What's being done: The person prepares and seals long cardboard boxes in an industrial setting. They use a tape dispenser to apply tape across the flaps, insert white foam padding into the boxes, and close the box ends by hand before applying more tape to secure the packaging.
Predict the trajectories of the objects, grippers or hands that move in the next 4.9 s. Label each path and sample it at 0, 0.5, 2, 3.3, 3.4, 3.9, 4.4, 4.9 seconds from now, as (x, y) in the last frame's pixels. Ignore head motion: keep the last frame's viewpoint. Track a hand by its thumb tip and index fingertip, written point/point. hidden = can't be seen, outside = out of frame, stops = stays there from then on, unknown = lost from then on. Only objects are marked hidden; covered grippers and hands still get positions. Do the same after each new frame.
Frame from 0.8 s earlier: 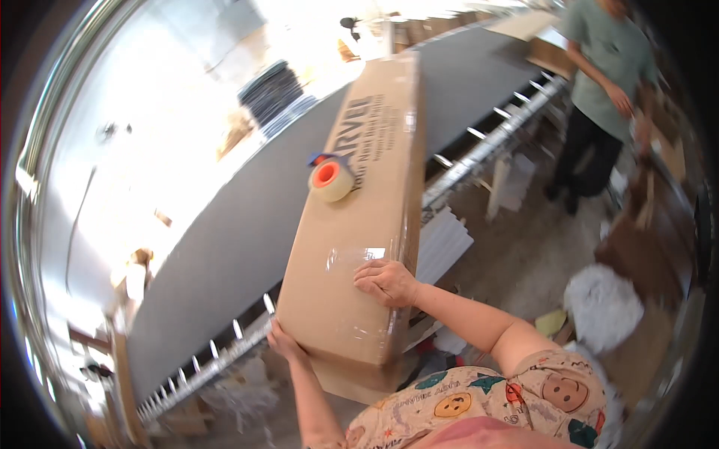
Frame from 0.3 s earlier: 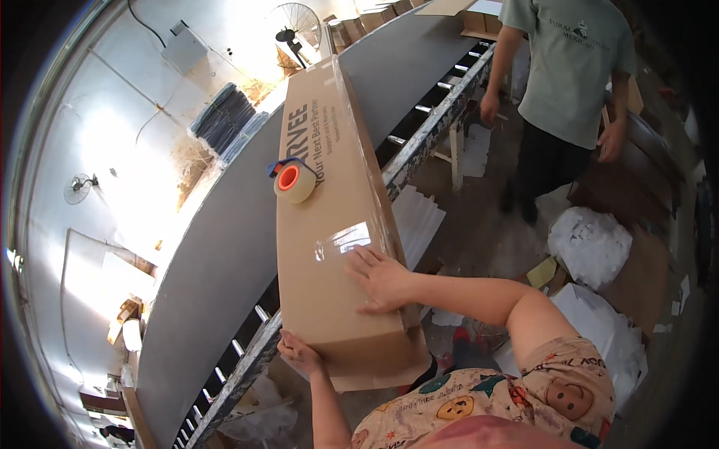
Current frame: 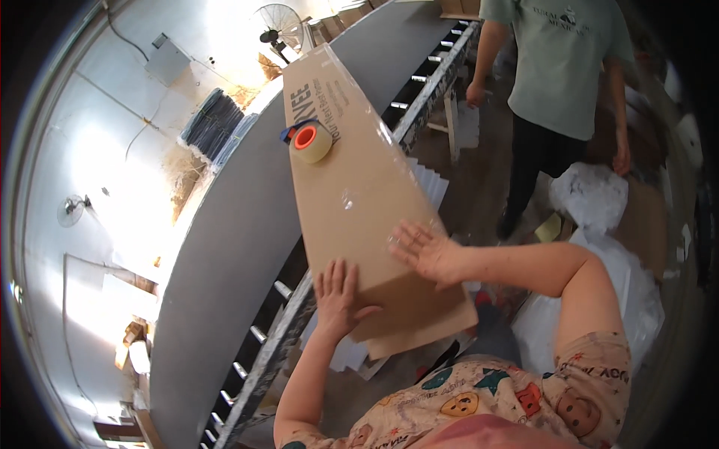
long GARVEE cardboard box: (352, 191) (346, 213) (331, 241) (299, 234) (308, 237) (299, 271) (287, 282) (304, 293)
blue and orange tape dispenser: (308, 140) (308, 140) hidden (366, 210) (412, 234) (384, 359) (349, 350) (383, 380)
left hand: (374, 306)/(348, 267) (370, 300)/(370, 280) (376, 325)/(355, 283) (358, 352)/(344, 314) (361, 351)/(350, 315) (356, 352)/(341, 322) (346, 362)/(327, 338) (344, 362)/(343, 328)
right hand: (432, 289)/(392, 252) (422, 282)/(402, 267) (396, 314)/(408, 308) (375, 211)/(390, 196) (414, 243)/(427, 232) (371, 372)/(386, 339) (322, 342)/(345, 324) (372, 388)/(384, 371)

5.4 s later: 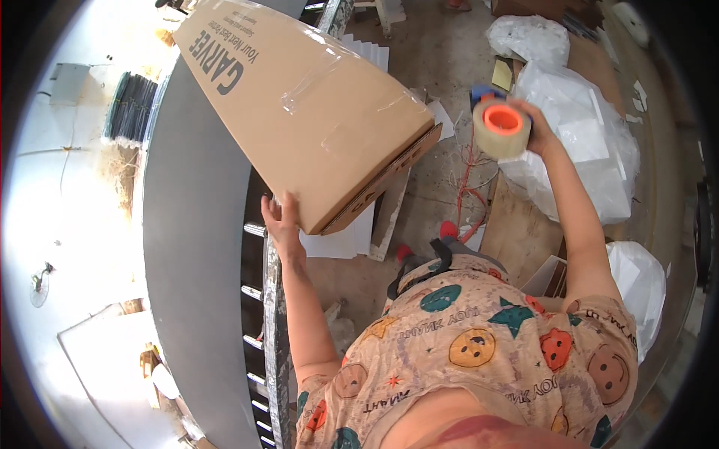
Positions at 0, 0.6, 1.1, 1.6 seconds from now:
long GARVEE cardboard box: (303, 107) (311, 121) (329, 93) (324, 105)
blue and orange tape dispenser: (499, 123) (480, 155) (478, 143) (361, 228)
left hand: (292, 194)/(279, 186) (290, 203)/(298, 187) (378, 142)/(367, 111) (402, 170)/(403, 134)
right hand: (508, 101)/(493, 102) (497, 133)/(475, 130) (506, 130)/(487, 120) (370, 212)/(365, 195)

